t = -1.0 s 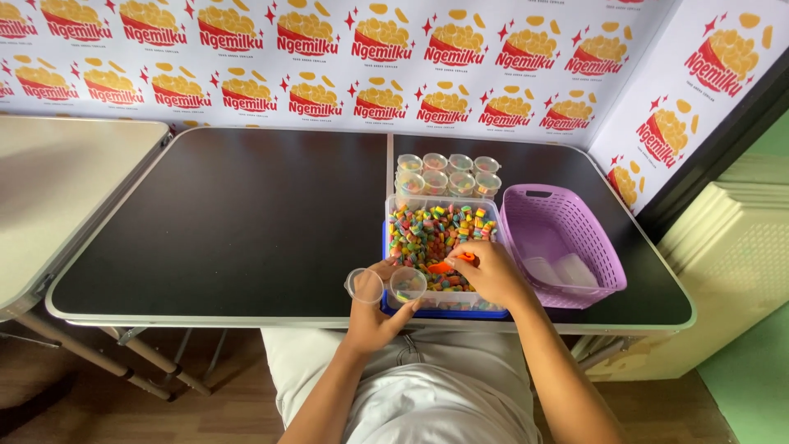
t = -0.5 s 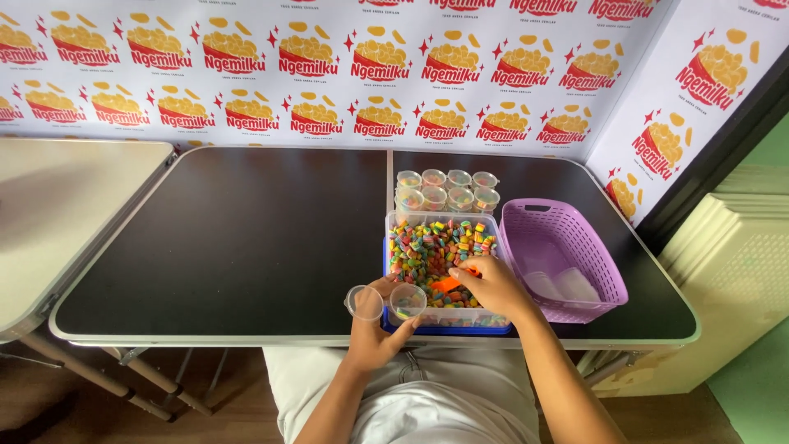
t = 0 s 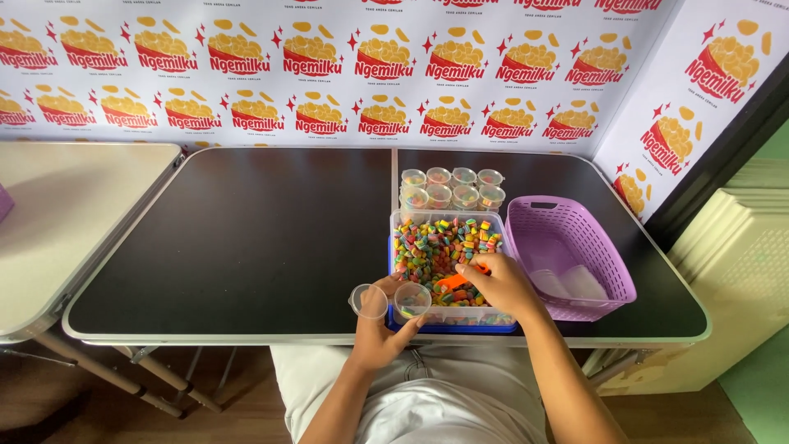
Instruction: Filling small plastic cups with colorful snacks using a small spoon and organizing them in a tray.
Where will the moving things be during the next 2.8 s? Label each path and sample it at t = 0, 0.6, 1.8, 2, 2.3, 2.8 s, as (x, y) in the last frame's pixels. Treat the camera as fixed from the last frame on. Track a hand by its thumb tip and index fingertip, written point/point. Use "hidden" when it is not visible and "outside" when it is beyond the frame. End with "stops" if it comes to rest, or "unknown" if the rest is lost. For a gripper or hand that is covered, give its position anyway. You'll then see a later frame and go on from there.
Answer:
small orange spoon: (459, 279) (461, 276) (423, 293) (421, 293) (424, 291) (428, 283)
right hand: (456, 265)/(482, 285) (464, 264)/(466, 277) (420, 272)/(440, 297) (418, 275)/(438, 298) (425, 272)/(445, 299) (432, 266)/(459, 294)

